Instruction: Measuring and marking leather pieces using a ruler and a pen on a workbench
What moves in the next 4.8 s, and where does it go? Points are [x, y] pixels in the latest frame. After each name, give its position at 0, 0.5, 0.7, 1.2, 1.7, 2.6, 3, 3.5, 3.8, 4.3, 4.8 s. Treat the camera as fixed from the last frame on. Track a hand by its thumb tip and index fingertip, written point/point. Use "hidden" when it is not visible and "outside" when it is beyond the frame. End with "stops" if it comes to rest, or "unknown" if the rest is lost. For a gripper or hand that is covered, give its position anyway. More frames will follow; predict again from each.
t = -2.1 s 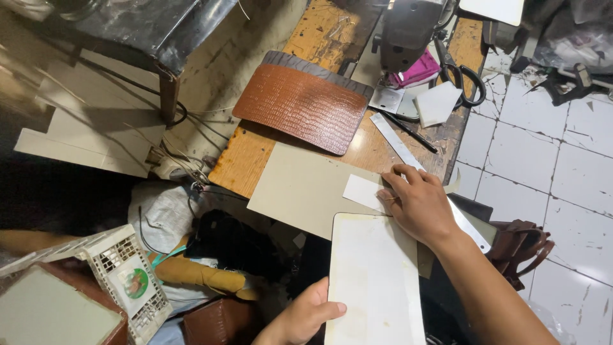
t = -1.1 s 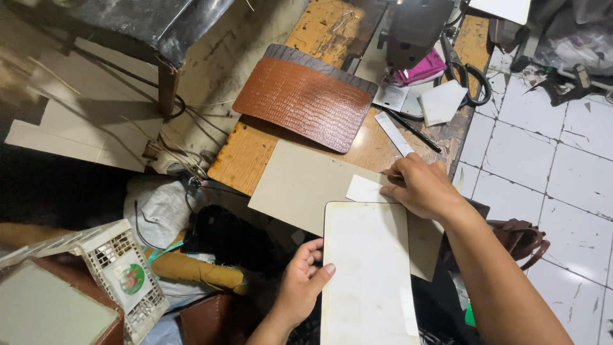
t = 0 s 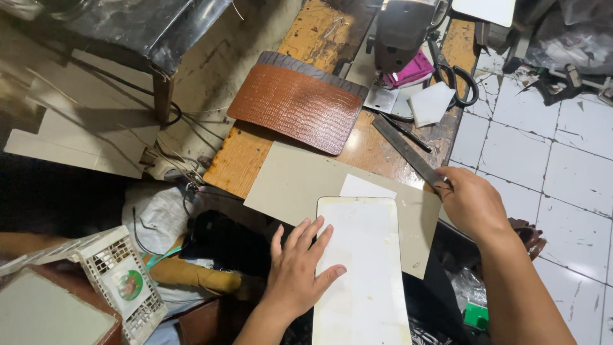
steel ruler: [439, 182] [432, 197] [417, 208] [411, 209] stops
thin marking pen: [444, 183] [442, 197] hidden hidden hidden hidden hidden hidden hidden hidden hidden
left hand: [344, 267]/[330, 228] [341, 267]/[326, 226] [343, 270]/[327, 226] [344, 270]/[326, 226] [352, 262]/[326, 218] stops
right hand: [444, 182]/[437, 175] [426, 199]/[429, 197] [408, 207]/[417, 207] [400, 210]/[409, 209] [397, 212]/[406, 210] [419, 218]/[419, 204] stops

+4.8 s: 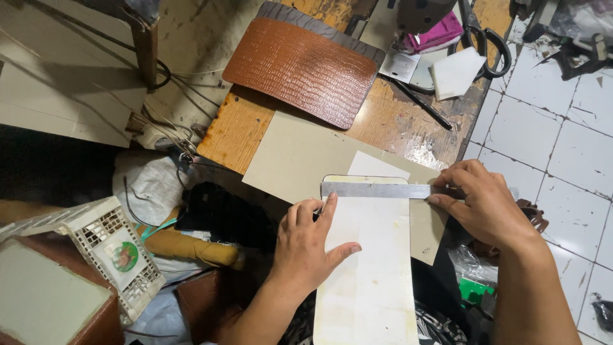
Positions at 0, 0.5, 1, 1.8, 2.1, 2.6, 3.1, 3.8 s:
thin marking pen: hidden hidden hidden hidden hidden [464, 175] [398, 181] [392, 183]
right hand: [433, 199]/[432, 189] [433, 199]/[433, 188] [432, 199]/[433, 188] [432, 199]/[433, 187] [432, 199]/[432, 188] [461, 169]/[453, 176] [396, 188]/[391, 180] [379, 187]/[379, 185]

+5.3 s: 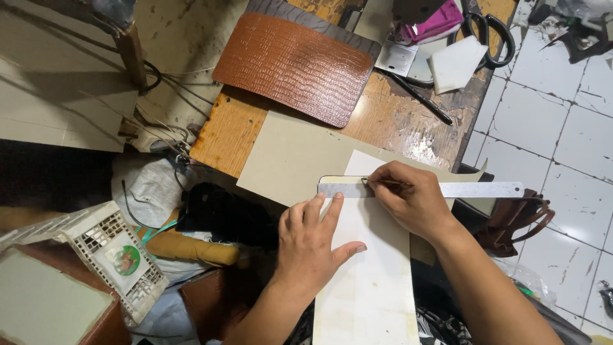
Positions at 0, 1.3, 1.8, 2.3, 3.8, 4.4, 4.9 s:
left hand: [366, 248]/[337, 197] [365, 249]/[337, 197] [362, 240]/[337, 192] [361, 235]/[335, 190] [344, 216]/[332, 184] [341, 209]/[324, 184] [340, 217]/[328, 196]

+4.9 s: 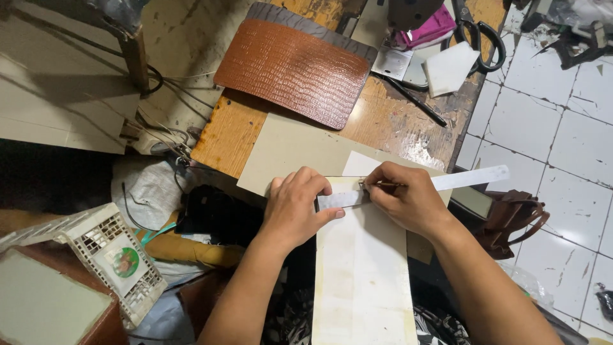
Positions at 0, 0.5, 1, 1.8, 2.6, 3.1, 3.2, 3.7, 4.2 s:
white rounded rectangular panel: [363, 262] [363, 262] [363, 262] [363, 261] [365, 263] [236, 230] [217, 233] [246, 207] [299, 65]
steel ruler: [414, 187] [415, 186] [415, 187] [417, 186] [417, 163] [401, 177] stops
thin marking pen: [384, 185] [384, 182] [417, 176] [417, 181] [419, 156] [391, 169] [395, 172] [388, 172] [389, 174]
left hand: [339, 217]/[327, 195] [339, 216]/[327, 195] [341, 215]/[328, 195] [343, 214]/[328, 193] [327, 258]/[328, 241] [202, 247]/[196, 230] [187, 256]/[180, 241] [198, 229]/[191, 199] [261, 119]/[236, 104]
right hand: [373, 189]/[369, 183] [373, 185]/[369, 181] [417, 168]/[405, 179] [402, 192]/[410, 178] [405, 163]/[411, 158] [380, 177]/[387, 165] [380, 178]/[389, 165] [379, 181]/[385, 169] [380, 181]/[386, 172]

